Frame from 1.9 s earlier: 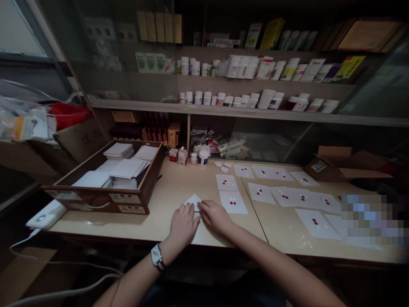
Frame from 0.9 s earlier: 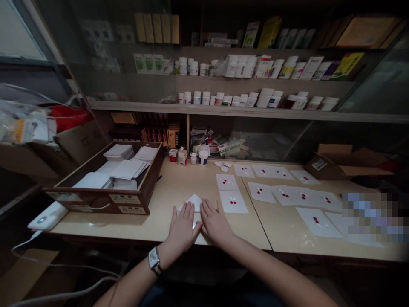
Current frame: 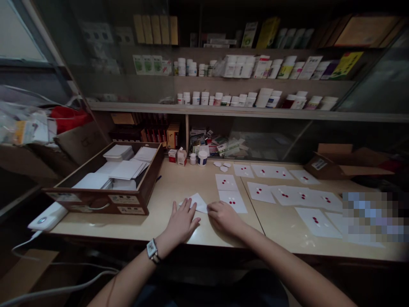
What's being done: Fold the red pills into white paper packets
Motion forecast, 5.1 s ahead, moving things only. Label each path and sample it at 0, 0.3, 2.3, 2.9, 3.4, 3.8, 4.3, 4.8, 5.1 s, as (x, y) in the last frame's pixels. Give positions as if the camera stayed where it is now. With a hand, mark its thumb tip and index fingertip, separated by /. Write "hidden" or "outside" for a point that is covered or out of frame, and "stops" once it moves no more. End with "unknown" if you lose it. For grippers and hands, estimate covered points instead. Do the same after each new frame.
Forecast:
right hand: (209, 213)/(205, 213) (207, 217)/(204, 217) (204, 219)/(198, 219) (202, 224)/(196, 219) (199, 210)/(197, 213) (199, 206)/(195, 199) (198, 204)/(195, 197) (199, 215)/(197, 213) (199, 224)/(200, 214)

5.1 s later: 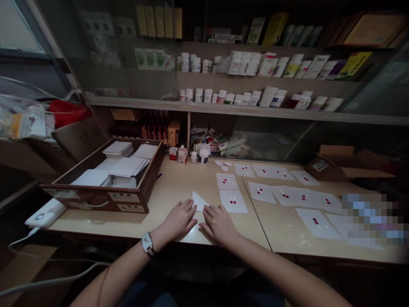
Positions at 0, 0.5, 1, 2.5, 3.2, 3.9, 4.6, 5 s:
white paper packet: (198, 202) (198, 202) (200, 201) (195, 192) (198, 187) stops
left hand: (195, 221)/(198, 208) (194, 207)/(195, 211) (195, 206)/(195, 209) (195, 195)/(191, 198) (197, 192)/(194, 194) (194, 192)/(194, 196) (196, 192)/(197, 196) (198, 190)/(196, 193)
right hand: (200, 223)/(201, 214) (205, 210)/(206, 215) (199, 193)/(194, 189) (196, 191)/(194, 181) (196, 193)/(198, 187) (204, 191)/(201, 184) (205, 192)/(198, 193) (199, 192)/(199, 182)

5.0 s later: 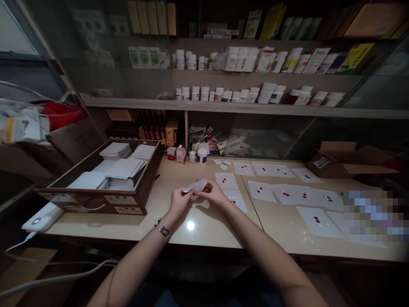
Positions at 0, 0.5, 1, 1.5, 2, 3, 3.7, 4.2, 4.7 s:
white paper packet: (197, 188) (198, 193) (199, 190) (200, 192) (199, 196) (196, 184) (200, 184) (199, 189) (198, 189)
right hand: (197, 193)/(198, 183) (197, 192)/(200, 191) (198, 191)/(200, 190) (199, 193)/(198, 192) (205, 193)/(198, 195) (194, 189)/(195, 188) (200, 194)/(201, 194) stops

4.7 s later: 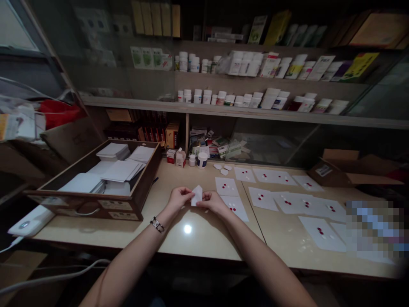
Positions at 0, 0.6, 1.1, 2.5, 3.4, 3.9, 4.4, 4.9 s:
right hand: (196, 205)/(199, 203) (194, 208)/(196, 207) (195, 201)/(198, 202) (198, 194)/(202, 196) (199, 196)/(195, 196) (198, 196)/(199, 197) (200, 195)/(195, 197) (200, 199)/(194, 201)

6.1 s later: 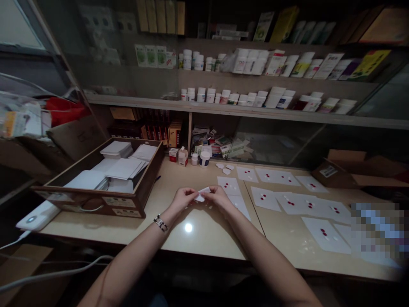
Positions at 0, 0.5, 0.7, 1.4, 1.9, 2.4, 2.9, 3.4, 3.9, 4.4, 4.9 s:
white paper packet: (202, 194) (201, 196) (200, 197) (201, 198) (200, 193) (197, 187) (200, 194) (200, 194) (198, 197) (196, 193) (197, 192)
right hand: (200, 194)/(201, 196) (199, 193)/(201, 197) (200, 192)/(201, 196) (202, 186)/(205, 197) (201, 188)/(200, 195) (194, 197)/(194, 193) (201, 191)/(200, 193) (200, 191)/(200, 195) (204, 196)/(197, 195) (198, 197)/(196, 188) (204, 190)/(199, 188)

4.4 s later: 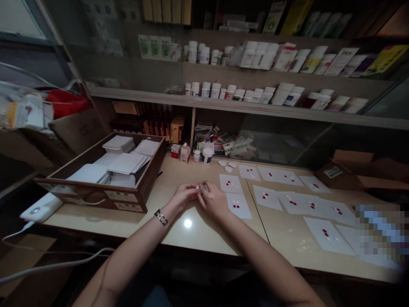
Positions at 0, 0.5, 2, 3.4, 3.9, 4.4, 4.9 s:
right hand: (199, 194)/(198, 184) (206, 186)/(201, 184) (202, 194)/(200, 193) (201, 190)/(203, 194) (199, 192)/(202, 196) (201, 188)/(203, 191) (202, 190)/(203, 188)

